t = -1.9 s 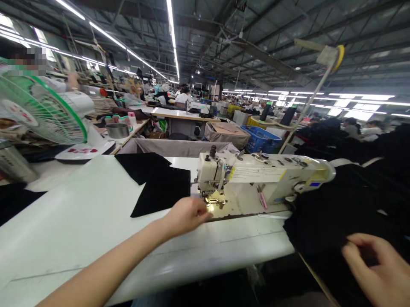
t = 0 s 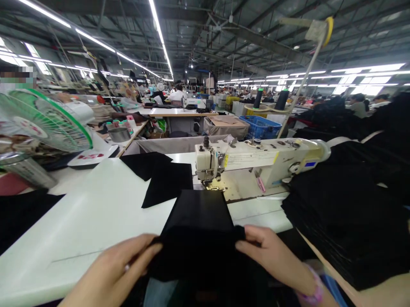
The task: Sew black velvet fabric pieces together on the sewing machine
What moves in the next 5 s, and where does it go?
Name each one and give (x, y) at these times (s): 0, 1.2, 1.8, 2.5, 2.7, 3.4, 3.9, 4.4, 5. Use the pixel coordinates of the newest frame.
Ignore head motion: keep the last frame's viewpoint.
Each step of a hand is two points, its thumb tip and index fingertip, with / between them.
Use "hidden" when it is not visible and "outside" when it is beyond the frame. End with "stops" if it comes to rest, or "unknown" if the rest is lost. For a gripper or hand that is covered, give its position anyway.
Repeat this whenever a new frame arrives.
black velvet fabric piece: (199, 235) (188, 223) (188, 226) (187, 224) (179, 237) (187, 228) (192, 227) (186, 200) (181, 180)
left hand: (167, 237)/(161, 243) (168, 201)/(167, 203) (162, 202)/(157, 208) (155, 195)/(148, 196) (180, 188)/(180, 189) (201, 188)/(200, 188) (205, 197)/(205, 195) (204, 227)/(212, 223) (201, 196)/(206, 197)
right hand: (234, 242)/(234, 250) (231, 205)/(231, 200) (234, 206)/(235, 202) (227, 213)/(232, 209) (216, 256)/(215, 251) (221, 240)/(215, 242) (222, 242)/(213, 241) (215, 223)/(207, 222) (209, 198)/(204, 197)

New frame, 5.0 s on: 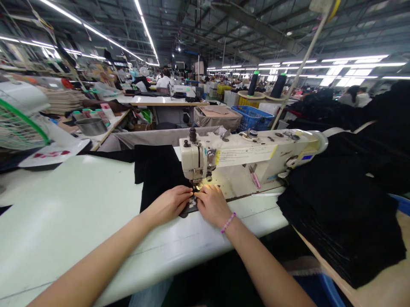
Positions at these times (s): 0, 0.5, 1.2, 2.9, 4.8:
black velvet fabric piece: (163, 183) (159, 178) (154, 181) stops
black velvet fabric piece: hidden (344, 199) (272, 249) (174, 261) (173, 246)
left hand: (189, 199)/(196, 199) (184, 192)/(184, 180) (235, 281)/(233, 214) (134, 243)/(128, 252) (108, 224)/(110, 224)
right hand: (200, 200)/(194, 199) (306, 196)/(303, 192) (273, 237)/(279, 244) (208, 226)/(208, 231) (220, 207)/(215, 201)

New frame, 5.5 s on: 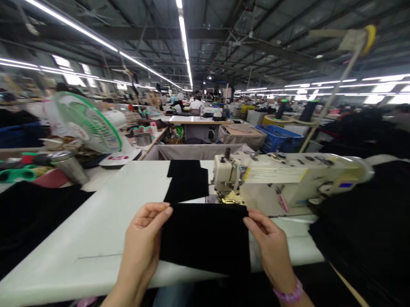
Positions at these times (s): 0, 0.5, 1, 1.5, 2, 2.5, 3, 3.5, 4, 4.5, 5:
black velvet fabric piece: (206, 237) (203, 235) (183, 234) (200, 250) (201, 241) (198, 219) (199, 204) (196, 189) (193, 187) (188, 180) (188, 180)
black velvet fabric piece: hidden hidden hidden hidden hidden hidden hidden hidden (399, 232) (385, 228) (399, 237)
left hand: (176, 212)/(164, 211) (169, 219)/(158, 215) (179, 183)/(166, 185) (219, 204)/(217, 204) (221, 196)/(217, 197) (227, 232)/(227, 237) (223, 231)/(230, 230) (219, 206)/(223, 206) (213, 206)/(213, 194) (211, 228)/(217, 223) unknown
right hand: (246, 221)/(246, 218) (246, 216)/(247, 217) (229, 244)/(233, 233) (240, 277)/(228, 269) (241, 263)/(229, 260) (242, 269)/(229, 261) (232, 230)/(224, 228) (226, 209)/(222, 208) (328, 225)/(326, 221) (358, 233)/(361, 238) (382, 235)/(372, 235)

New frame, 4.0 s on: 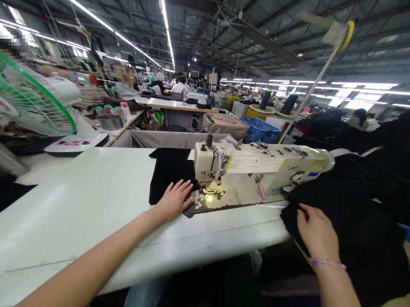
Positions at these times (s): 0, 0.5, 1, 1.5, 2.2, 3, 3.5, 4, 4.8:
black velvet fabric piece: (170, 179) (163, 172) stops
black velvet fabric piece: (349, 213) (339, 210) (348, 217) (348, 215) (346, 217) (199, 257) outside (182, 245) (185, 236)
left hand: (192, 198)/(193, 186) (188, 222)/(196, 216) unknown
right hand: (297, 211)/(295, 207) (319, 216)/(321, 220) (337, 216)/(329, 217) (311, 209)/(309, 203) (354, 202)/(344, 201) (255, 228)/(252, 213) (333, 276)/(317, 258) (215, 228)/(214, 233) (217, 209)/(217, 206)

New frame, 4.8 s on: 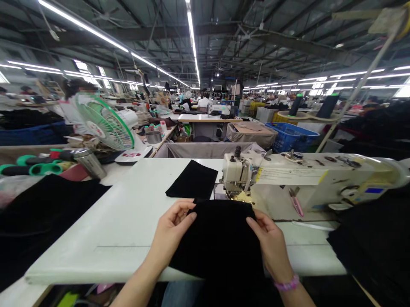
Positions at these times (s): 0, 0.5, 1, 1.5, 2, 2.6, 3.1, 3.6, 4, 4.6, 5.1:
black velvet fabric piece: (219, 239) (225, 243) (224, 244) (227, 239) (232, 235) (210, 249) (217, 237) (216, 235) (217, 211) (212, 189) (206, 183)
left hand: (196, 214)/(194, 210) (195, 210)/(192, 205) (193, 209)/(190, 212) (193, 208)/(183, 208) (188, 207)/(179, 213) (220, 196)/(220, 196) (225, 199)/(225, 198) (227, 195)/(227, 192) (234, 256)/(244, 254) (230, 217)/(234, 217) (227, 201)/(230, 198)
right hand: (249, 218)/(248, 214) (267, 220)/(263, 216) (271, 218)/(267, 213) (268, 218)/(266, 217) (270, 214)/(270, 215) (241, 289)/(237, 285) (249, 267)/(241, 268) (249, 266)/(239, 264) (249, 258)/(236, 249) (238, 217)/(231, 215) (278, 216)/(270, 208)

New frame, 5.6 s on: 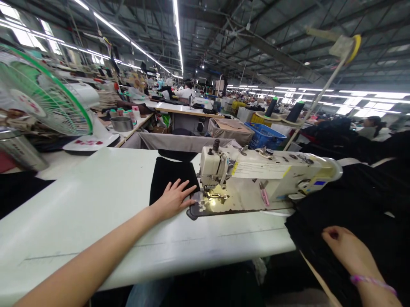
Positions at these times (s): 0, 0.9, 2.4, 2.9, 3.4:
black velvet fabric piece: (172, 177) (160, 182) stops
black velvet fabric piece: (352, 217) (246, 247) (201, 261) (195, 237) (197, 240)
left hand: (193, 200)/(196, 187) (226, 207)/(225, 211) unknown
right hand: (322, 231)/(324, 236) (278, 208)/(237, 201) (250, 295)/(237, 291) (221, 214)/(221, 213) (227, 213)/(227, 209)

